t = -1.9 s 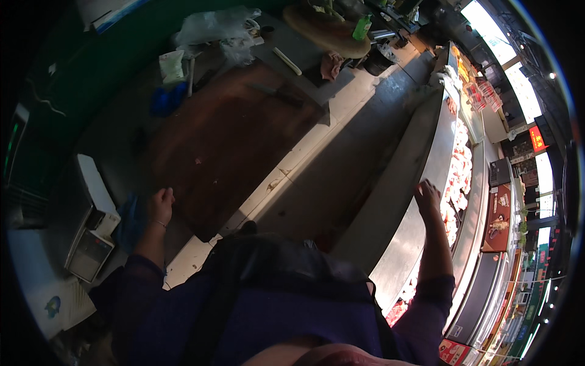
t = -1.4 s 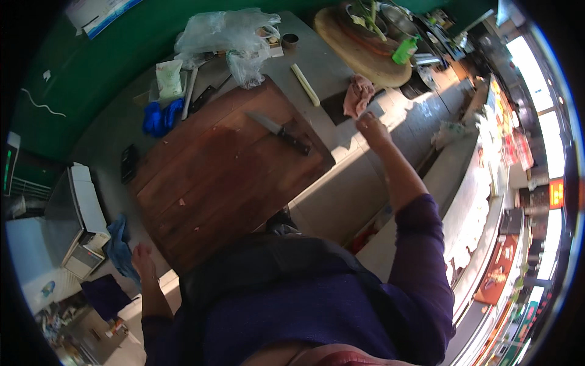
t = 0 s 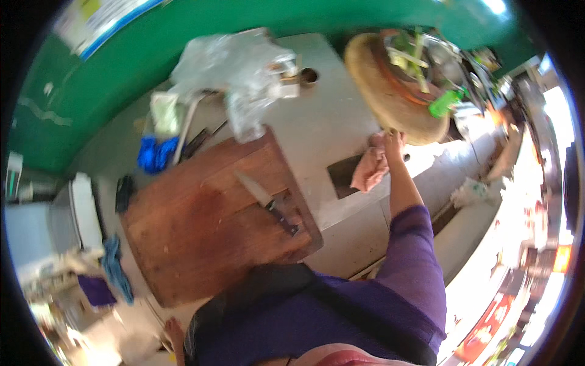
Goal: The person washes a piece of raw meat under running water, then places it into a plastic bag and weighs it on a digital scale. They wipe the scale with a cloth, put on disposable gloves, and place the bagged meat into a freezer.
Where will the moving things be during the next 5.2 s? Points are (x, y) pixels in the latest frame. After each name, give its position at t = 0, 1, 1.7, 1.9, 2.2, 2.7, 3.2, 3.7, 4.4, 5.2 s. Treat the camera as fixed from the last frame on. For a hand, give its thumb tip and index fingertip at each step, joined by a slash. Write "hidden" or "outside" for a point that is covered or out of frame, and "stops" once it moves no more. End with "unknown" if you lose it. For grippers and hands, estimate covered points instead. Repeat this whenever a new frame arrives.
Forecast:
pale pink cloth: (371, 165) (158, 263) (143, 356) (143, 360) (119, 345) (149, 317) (196, 320) (232, 302) stops
pink terry cloth: (497, 234) (497, 234) (497, 234) (497, 234) (497, 234) (497, 234) (497, 234) (497, 234) (497, 234) (504, 249)
left hand: (172, 316)/(177, 322) (153, 304)/(162, 292) (144, 359)/(140, 343) (143, 360)/(139, 346) (125, 348)/(118, 335) (126, 309)/(126, 289) (176, 298)/(182, 279) (244, 241)/(240, 226) (477, 241)/(483, 236) (502, 252)/(500, 254)
right hand: (386, 135)/(390, 130) (193, 271)/(189, 270) (152, 343)/(148, 340) (142, 345)/(143, 344) (124, 325)/(126, 325) (171, 313)/(168, 305) (205, 322)/(198, 313) (363, 327)/(360, 320) (417, 341)/(418, 336) (430, 317)/(429, 315)

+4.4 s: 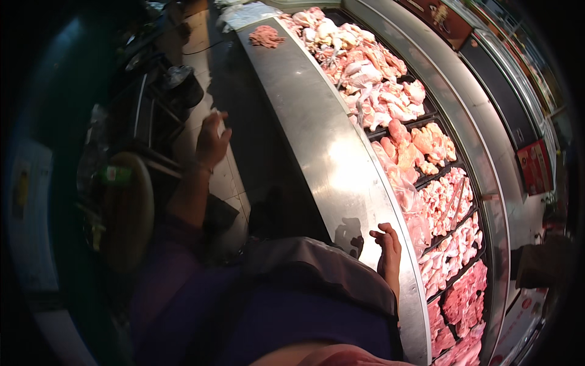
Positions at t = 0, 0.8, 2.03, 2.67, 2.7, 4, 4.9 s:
pink terry cloth: (266, 37) (281, 28) outside outside outside outside hidden
left hand: (228, 128)/(224, 114) (288, 28)/(291, 30) outside outside outside outside unknown
right hand: (385, 235)/(379, 227) (342, 218)/(343, 211) outside outside outside outside unknown

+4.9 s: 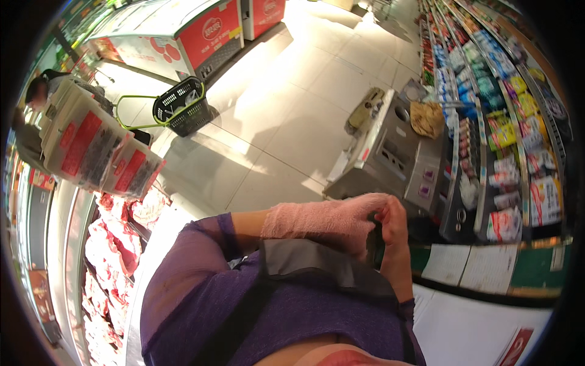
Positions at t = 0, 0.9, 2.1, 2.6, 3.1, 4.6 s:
pink terry cloth: (324, 222) (275, 65) (201, 24) (185, 21) (184, 19) (180, 11)
left hand: (348, 236)/(348, 231) (294, 46)/(294, 46) (186, 36)/(186, 39) (177, 31)/(175, 35) (164, 26)/(163, 29) (127, 58)/(127, 59)
right hand: (395, 197)/(385, 197) (324, 52)/(303, 63) (216, 10)/(214, 12) (191, 9)/(190, 13) (189, 5)/(193, 3) (179, 12)/(180, 14)

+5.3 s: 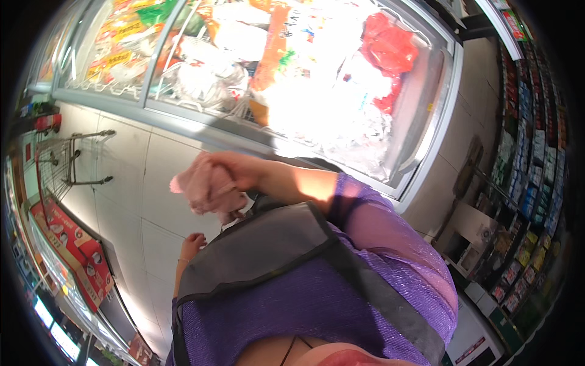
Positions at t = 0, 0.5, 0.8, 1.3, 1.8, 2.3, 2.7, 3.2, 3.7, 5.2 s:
pink terry cloth: (208, 186) (304, 159) (238, 143) (280, 133) (184, 138) (194, 123) (188, 125) (186, 130) (187, 130) (316, 129)
sliding glass freezer lid: (302, 81) (302, 81) (302, 81) (302, 81) (306, 73) (251, 45) (185, 4) (185, 4) (185, 4) (288, 45)
white and orange bag of frozen dumplings: (297, 73) (297, 73) (297, 73) (297, 73) (297, 73) (297, 73) (297, 67) (359, 57) (393, 69) (394, 64)
left hand: (203, 238)/(203, 236) (213, 186)/(222, 182) (222, 142)/(249, 145) (267, 123)/(277, 117) (173, 140)/(176, 134) (185, 122)/(188, 120) (180, 123)/(184, 118) (180, 123)/(183, 120) (179, 125)/(181, 122) (295, 129)/(311, 111)
right hand: (212, 152)/(197, 164) (322, 139)/(299, 137) (256, 157)/(240, 160) (303, 142)/(293, 129) (429, 133)/(426, 135) (309, 79)/(312, 74) (336, 39)/(342, 44) (406, 60)/(398, 54) (402, 79)/(415, 93) (335, 88)/(338, 91)

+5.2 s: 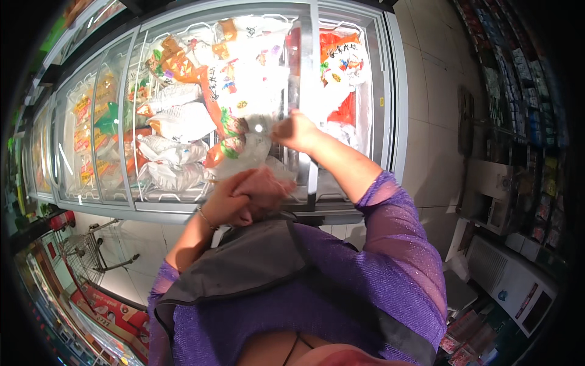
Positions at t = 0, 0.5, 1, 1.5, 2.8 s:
pink terry cloth: (263, 190) (216, 206) (228, 198) (168, 230) (218, 157)
sliding glass freezer lid: (222, 110) (252, 124) (154, 150) stops
left hand: (243, 201)/(255, 174) (202, 210)/(211, 186) (236, 227)/(223, 193) (183, 260)/(177, 250) (173, 279)/(173, 275)
right hand: (276, 134)/(281, 134) (361, 136)/(368, 138) (253, 194)/(247, 193) (145, 200)/(141, 196) (212, 178)/(202, 157)

